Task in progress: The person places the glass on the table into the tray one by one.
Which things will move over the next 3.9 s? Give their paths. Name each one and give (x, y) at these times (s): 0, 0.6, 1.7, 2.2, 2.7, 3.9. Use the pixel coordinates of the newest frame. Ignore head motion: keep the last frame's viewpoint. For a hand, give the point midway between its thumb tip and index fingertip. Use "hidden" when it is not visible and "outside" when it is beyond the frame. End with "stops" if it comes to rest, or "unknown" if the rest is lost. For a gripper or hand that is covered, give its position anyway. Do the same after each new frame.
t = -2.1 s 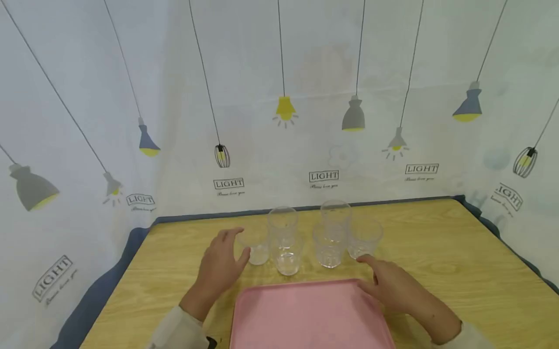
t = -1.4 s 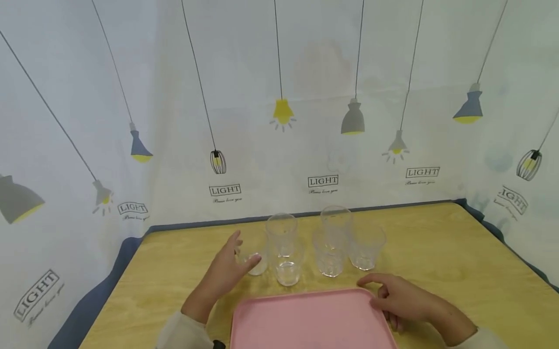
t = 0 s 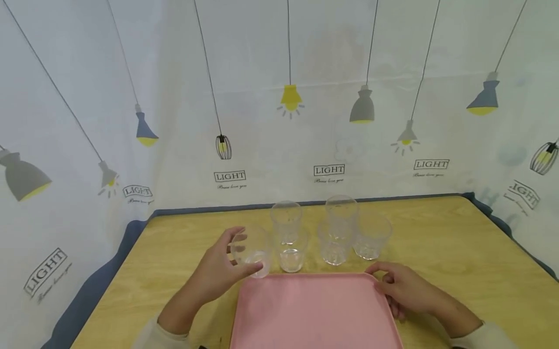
clear drinking glass: (253, 252) (257, 270) (261, 278) (261, 279) (261, 280) (263, 284)
left hand: (256, 241) (261, 257) (263, 263) (263, 265) (263, 266) (288, 234)

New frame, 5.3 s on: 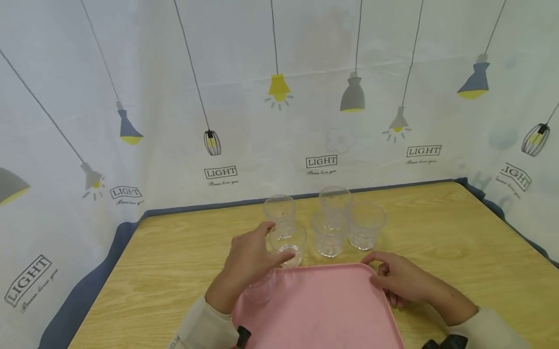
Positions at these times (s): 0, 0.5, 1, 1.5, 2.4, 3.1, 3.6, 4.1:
clear drinking glass: (287, 244) (289, 244) (290, 244) (290, 243) (289, 240) (293, 239) (294, 265) (276, 299)
left hand: (285, 234) (286, 232) (289, 234) (289, 235) (287, 233) (290, 234) (290, 259) (273, 290)

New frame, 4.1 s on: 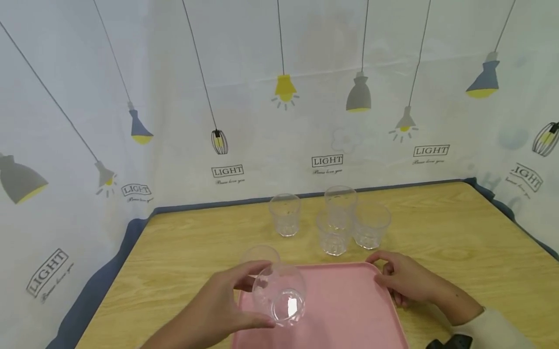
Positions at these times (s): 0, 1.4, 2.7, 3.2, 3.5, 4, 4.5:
clear drinking glass: (280, 295) (257, 321) stops
left hand: (277, 286) (255, 308) (244, 275) (246, 233) (258, 218) (273, 208) (278, 205)

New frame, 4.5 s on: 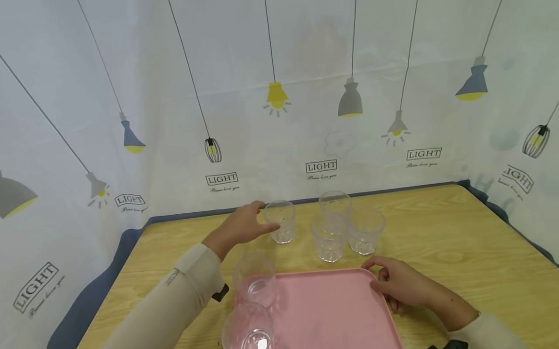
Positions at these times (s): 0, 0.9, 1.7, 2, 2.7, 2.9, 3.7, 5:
clear drinking glass: (280, 222) (280, 222) (280, 222) (280, 224) (280, 228) (280, 231) (292, 250) (297, 269)
left hand: (272, 211) (279, 211) (277, 215) (278, 215) (276, 218) (277, 221) (288, 240) (294, 259)

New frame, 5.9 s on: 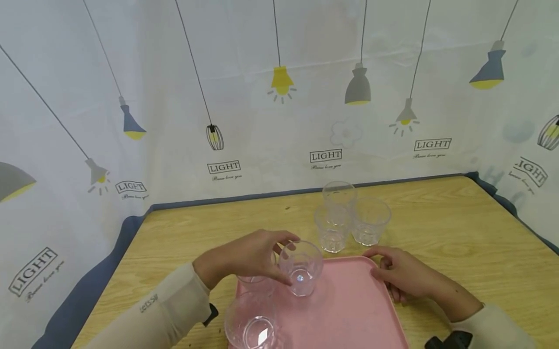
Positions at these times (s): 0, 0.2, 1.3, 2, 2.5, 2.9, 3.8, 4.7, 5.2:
left hand: (297, 257) (296, 256) (242, 238) (250, 262) stops
right hand: (361, 258) (361, 257) (360, 259) (371, 232) (370, 200) (366, 207) (367, 207) stops

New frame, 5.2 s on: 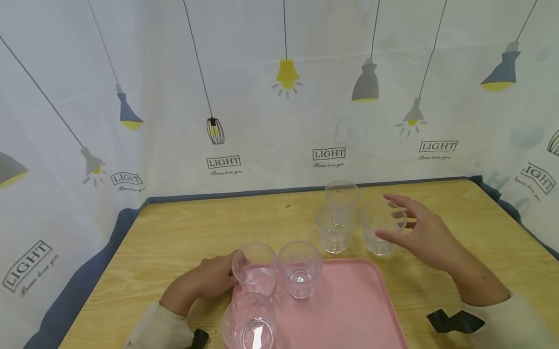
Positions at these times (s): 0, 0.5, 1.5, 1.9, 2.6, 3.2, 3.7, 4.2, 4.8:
clear drinking glass: (383, 230) (377, 241) (345, 294) (326, 309) (314, 317) (308, 322) stops
right hand: (375, 210) (366, 222) (334, 286) (322, 302) (310, 319) (306, 324) (305, 323) (306, 322) (309, 316)

